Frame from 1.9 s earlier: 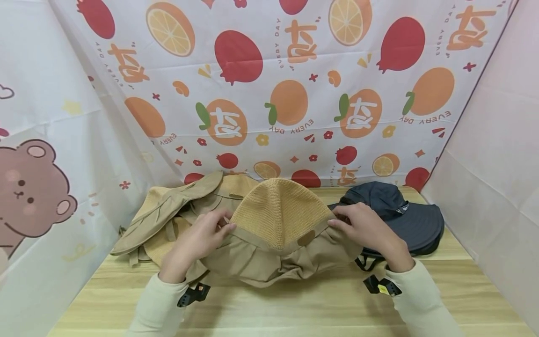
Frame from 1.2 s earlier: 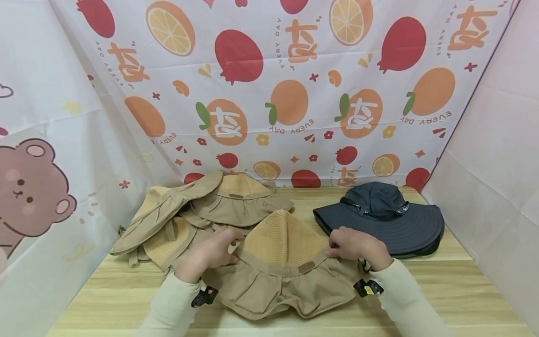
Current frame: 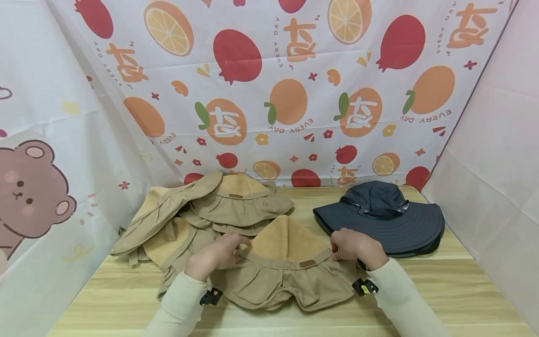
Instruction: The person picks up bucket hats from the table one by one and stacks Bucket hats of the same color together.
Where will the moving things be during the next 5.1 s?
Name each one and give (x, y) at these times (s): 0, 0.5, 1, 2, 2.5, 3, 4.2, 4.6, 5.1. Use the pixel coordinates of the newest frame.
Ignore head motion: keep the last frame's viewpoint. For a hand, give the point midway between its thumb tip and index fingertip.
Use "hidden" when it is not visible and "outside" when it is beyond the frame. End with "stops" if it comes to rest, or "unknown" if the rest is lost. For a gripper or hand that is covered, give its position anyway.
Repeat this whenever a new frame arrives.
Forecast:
khaki bucket hat with straw crown: (164, 210) (164, 210) (164, 210) (164, 210) hidden hidden (210, 199) (239, 209) (254, 230)
left hand: (230, 254) (233, 259) (225, 246) (118, 210) unknown
right hand: (319, 260) (300, 268) (301, 269) (305, 255) (306, 254) (306, 254) (309, 241) (316, 229) (321, 216)

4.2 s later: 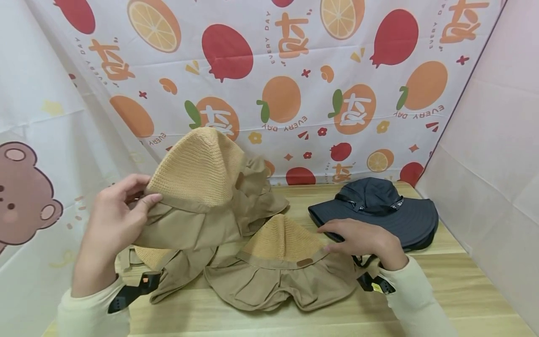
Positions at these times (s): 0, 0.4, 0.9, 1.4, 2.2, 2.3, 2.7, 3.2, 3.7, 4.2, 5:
khaki bucket hat with straw crown: (202, 204) (233, 214) (249, 236) (263, 241) (267, 235) (268, 233) (272, 239) (269, 244) (273, 250) (279, 257) (281, 260)
left hand: (145, 192) (171, 204) (191, 214) (207, 216) (200, 215) (200, 214) (204, 215) (205, 220) (208, 225) (214, 234) (221, 237)
right hand: (305, 242) (313, 230) (317, 216) (309, 217) (318, 212) (319, 211) (319, 211) (313, 220) (314, 219) (316, 226) (319, 234)

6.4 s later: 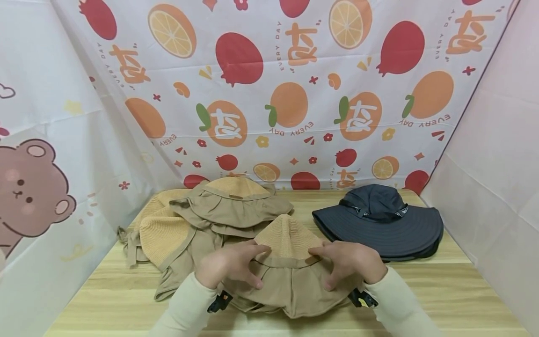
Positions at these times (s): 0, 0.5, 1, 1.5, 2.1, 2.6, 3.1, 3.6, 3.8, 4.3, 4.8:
khaki bucket hat with straw crown: (235, 199) (235, 199) (235, 199) (235, 199) (235, 199) (238, 200) (238, 199) (238, 187) (235, 177) (236, 177) (252, 196)
left hand: (251, 269) (248, 277) (248, 277) (240, 249) (199, 190) (194, 186) (191, 187) (194, 171) (188, 165) (181, 166) (191, 188)
right hand: (303, 271) (304, 273) (304, 275) (305, 267) (306, 256) (306, 252) (306, 250) (307, 249) (307, 249) (309, 244) (313, 209)

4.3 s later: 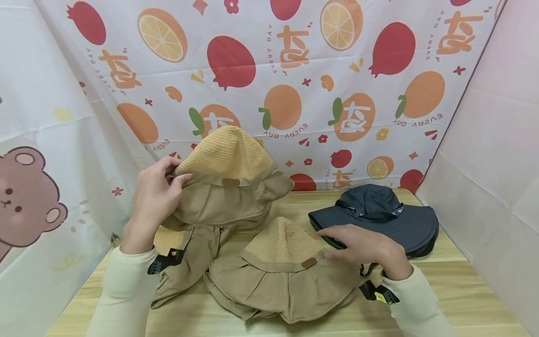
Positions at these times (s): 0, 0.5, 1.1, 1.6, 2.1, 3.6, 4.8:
khaki bucket hat with straw crown: (229, 181) (246, 200) (264, 215) (272, 213) (276, 214) (284, 253) (281, 255)
left hand: (174, 171) (184, 193) (200, 209) (209, 205) (202, 224) (207, 246) (233, 250)
right hand: (305, 246) (308, 211) (308, 209) (322, 203) (327, 202) (327, 239) (294, 250)

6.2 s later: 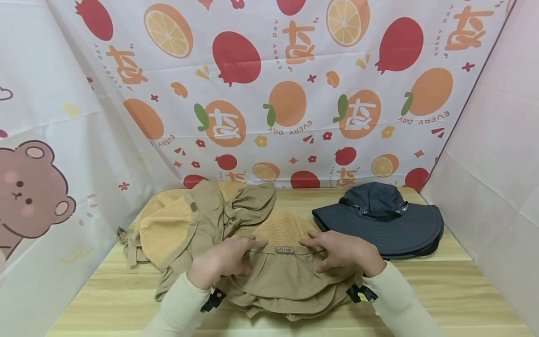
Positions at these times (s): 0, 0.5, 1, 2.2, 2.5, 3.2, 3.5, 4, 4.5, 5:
left hand: (244, 259) (244, 260) (245, 262) (242, 270) stops

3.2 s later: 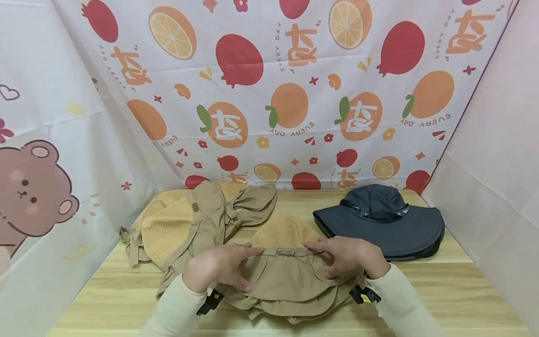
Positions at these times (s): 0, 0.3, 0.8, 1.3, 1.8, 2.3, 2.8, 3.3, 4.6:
khaki bucket hat with straw crown: (183, 234) (183, 234) (183, 234) (183, 234) (183, 234) (183, 234) (183, 234) (183, 234) (188, 223)
left hand: (243, 271) (242, 271) (242, 271) (243, 270) (244, 268) (200, 250) (153, 247) (141, 254) (151, 220)
right hand: (301, 262) (301, 261) (300, 260) (300, 259) (300, 258) (310, 247) (311, 246) (312, 248) (307, 245)

